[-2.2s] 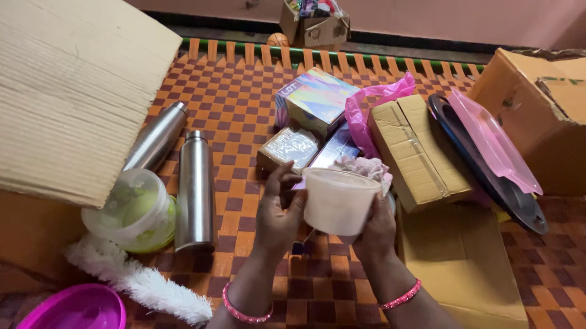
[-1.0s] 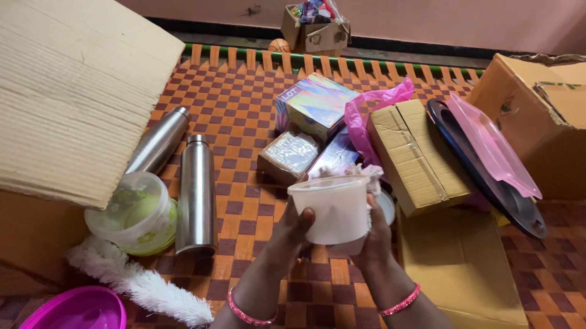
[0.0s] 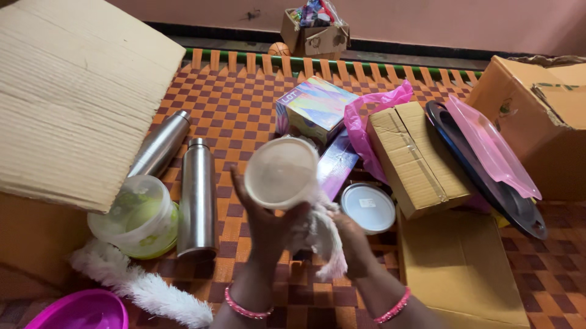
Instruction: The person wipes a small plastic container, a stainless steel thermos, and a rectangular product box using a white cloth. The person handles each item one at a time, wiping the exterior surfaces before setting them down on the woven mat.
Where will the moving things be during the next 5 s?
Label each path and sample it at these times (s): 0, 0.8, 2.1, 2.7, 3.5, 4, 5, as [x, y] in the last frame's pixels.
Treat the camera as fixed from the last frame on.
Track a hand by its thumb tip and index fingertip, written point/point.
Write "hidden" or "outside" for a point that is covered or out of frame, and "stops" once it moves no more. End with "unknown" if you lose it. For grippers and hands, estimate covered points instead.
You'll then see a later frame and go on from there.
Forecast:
translucent lidded plastic tub: [282, 175] [322, 210] [215, 185] [213, 177] stops
pinkish-white cloth: [320, 233] [343, 179] [327, 201] [387, 177] [353, 195] [290, 210] [300, 202]
clear round lid with sticker: [368, 207] [368, 207] [368, 207] [368, 207] [347, 210] [304, 200] [315, 201]
left hand: [305, 198]/[244, 167] [337, 227]/[313, 181] [263, 189]/[210, 171] [263, 207]/[251, 170] [285, 192]/[262, 164] [257, 190]/[312, 175] [276, 198]/[323, 186]
right hand: [329, 212]/[314, 207] [332, 208]/[330, 179] [333, 210]/[325, 190] [395, 173]/[399, 159] [360, 215]/[362, 198] [299, 257]/[292, 227] [298, 244]/[297, 200]

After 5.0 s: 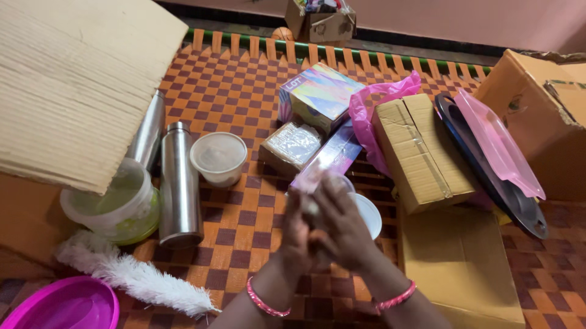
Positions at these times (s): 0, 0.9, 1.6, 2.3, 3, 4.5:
pinkish-white cloth: [309, 190] [369, 192] [295, 201] [301, 217] [349, 191] [319, 196]
clear round lid with sticker: [328, 190] [335, 198] [308, 185] [321, 192] [330, 221] [311, 200]
left hand: [286, 186]/[334, 176] [326, 196]/[350, 191] [268, 183]/[307, 166] [279, 180]/[332, 173] [318, 203]/[346, 186] [278, 179]/[317, 163]
right hand: [306, 233]/[307, 189] [346, 204]/[358, 182] [302, 249]/[290, 215] [312, 231]/[305, 228] [331, 201]/[340, 191] [332, 206]/[324, 187]

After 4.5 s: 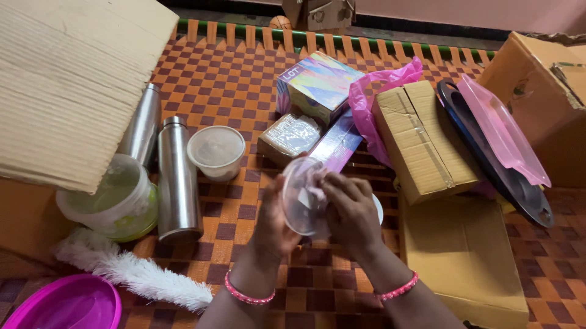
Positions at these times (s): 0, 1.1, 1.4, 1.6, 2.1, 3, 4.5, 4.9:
pinkish-white cloth: [317, 190] [312, 183] [301, 220] [334, 199] [325, 180] [327, 180] [343, 173] [319, 200]
clear round lid with sticker: [306, 196] [306, 194] [301, 184] [329, 210] [322, 209] [320, 205] [341, 192] [341, 180]
left hand: [273, 174]/[314, 157] [275, 178]/[324, 164] [270, 177]/[313, 159] [318, 194]/[336, 172] [304, 184]/[332, 177] [298, 184]/[336, 168] [322, 185]/[336, 171] [309, 181]/[328, 169]
right hand: [330, 200]/[321, 181] [317, 226]/[306, 196] [300, 242]/[303, 216] [328, 205]/[337, 189] [319, 205]/[316, 177] [323, 203]/[323, 171] [335, 192]/[338, 170] [314, 222]/[323, 201]

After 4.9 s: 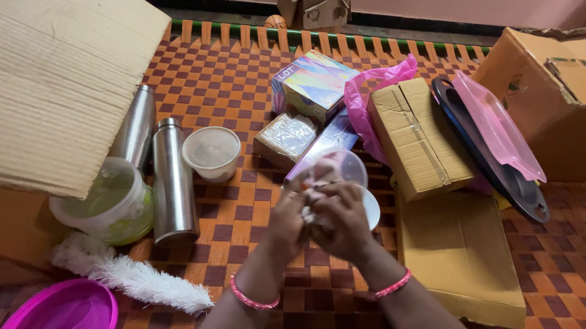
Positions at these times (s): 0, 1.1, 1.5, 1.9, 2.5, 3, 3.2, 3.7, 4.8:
pinkish-white cloth: [313, 199] [303, 198] [331, 184] [346, 169] [313, 189] [365, 182] [345, 203] [332, 190] [326, 192]
clear round lid with sticker: [335, 178] [317, 169] [334, 191] [337, 199] [327, 179] [322, 195] [303, 185] [318, 211] [316, 215]
left hand: [303, 180]/[322, 167] [284, 176]/[299, 161] [316, 183]/[333, 172] [323, 189]/[334, 174] [294, 177]/[306, 164] [308, 181]/[306, 169] [298, 188]/[284, 147] [284, 191]/[336, 170] [296, 193]/[338, 177]
right hand: [309, 221]/[317, 199] [296, 228]/[304, 203] [325, 204]/[335, 168] [333, 185]/[338, 157] [308, 221]/[309, 195] [353, 195]/[353, 170] [330, 214]/[343, 190] [324, 201]/[326, 178] [326, 198]/[329, 189]

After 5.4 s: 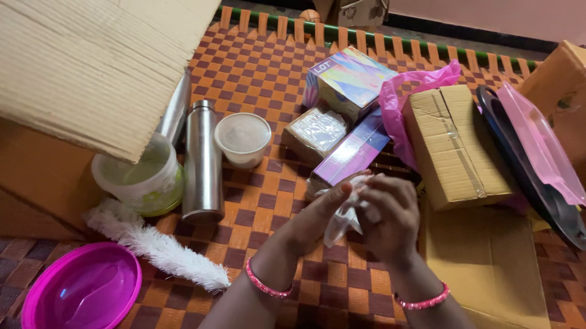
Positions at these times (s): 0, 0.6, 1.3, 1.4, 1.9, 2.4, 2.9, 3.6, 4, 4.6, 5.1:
pinkish-white cloth: [361, 196] [317, 218] [342, 219] [360, 213] [372, 186] [348, 212] [377, 190] [326, 196] [398, 175] [394, 166] [405, 166]
clear round lid with sticker: [343, 212] [320, 184] [345, 194] [351, 204] [353, 207] [346, 192] [370, 194] [317, 181] [369, 158] [375, 195] [314, 145]
left hand: [341, 184]/[372, 180] [304, 168]/[324, 143] [339, 176]/[364, 166] [343, 188]/[367, 170] [349, 193]/[370, 169] [338, 177]/[362, 162] [359, 194]/[371, 171] [274, 162]/[303, 142] [335, 177]/[311, 141] [347, 200]/[351, 173] [300, 163]/[294, 157]
right hand: [350, 201]/[359, 192] [323, 234]/[316, 221] [331, 225]/[340, 213] [341, 219]/[370, 208] [356, 192]/[366, 182] [336, 220]/[351, 204] [357, 201]/[367, 192] [325, 236]/[324, 213] [396, 180]/[399, 162] [381, 177]/[377, 160] [410, 174]/[419, 162]

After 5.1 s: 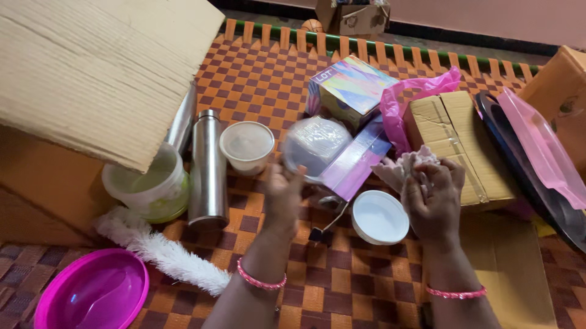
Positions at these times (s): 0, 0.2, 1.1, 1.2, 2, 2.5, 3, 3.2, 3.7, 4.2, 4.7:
pinkish-white cloth: [406, 170] [369, 189] [422, 191] [395, 188] [376, 187] [385, 182] [369, 197] [369, 210] [394, 226] [410, 213] [330, 208]
clear round lid with sticker: [314, 151] [238, 144] stops
shallow white plastic container: [380, 218] [371, 221] [391, 180] [369, 173] [358, 203] [363, 205] [359, 199] [359, 201] [329, 187] stops
plain clear round lid: [380, 215] [371, 218] [399, 177] [378, 171] [363, 204] [367, 206] [365, 200] [365, 202] [384, 216] [350, 269] [350, 269]
left hand: [302, 169]/[297, 163] [274, 163]/[251, 155] [319, 176]/[281, 155] [333, 186]/[329, 154] [335, 190]/[364, 179] [339, 190]/[353, 171] [357, 201]/[344, 163] [357, 201]/[346, 165] [299, 165]/[331, 163] [306, 170]/[338, 166] [306, 174]/[342, 179]
right hand: [411, 178]/[419, 166] [372, 204]/[378, 186] [400, 208]/[418, 178] [374, 206]/[399, 182] [362, 202]/[380, 190] [365, 191]/[381, 171] [341, 238]/[375, 161] [341, 239]/[376, 164] [374, 255]/[372, 174] [394, 230]/[410, 181] [332, 238]/[330, 216]

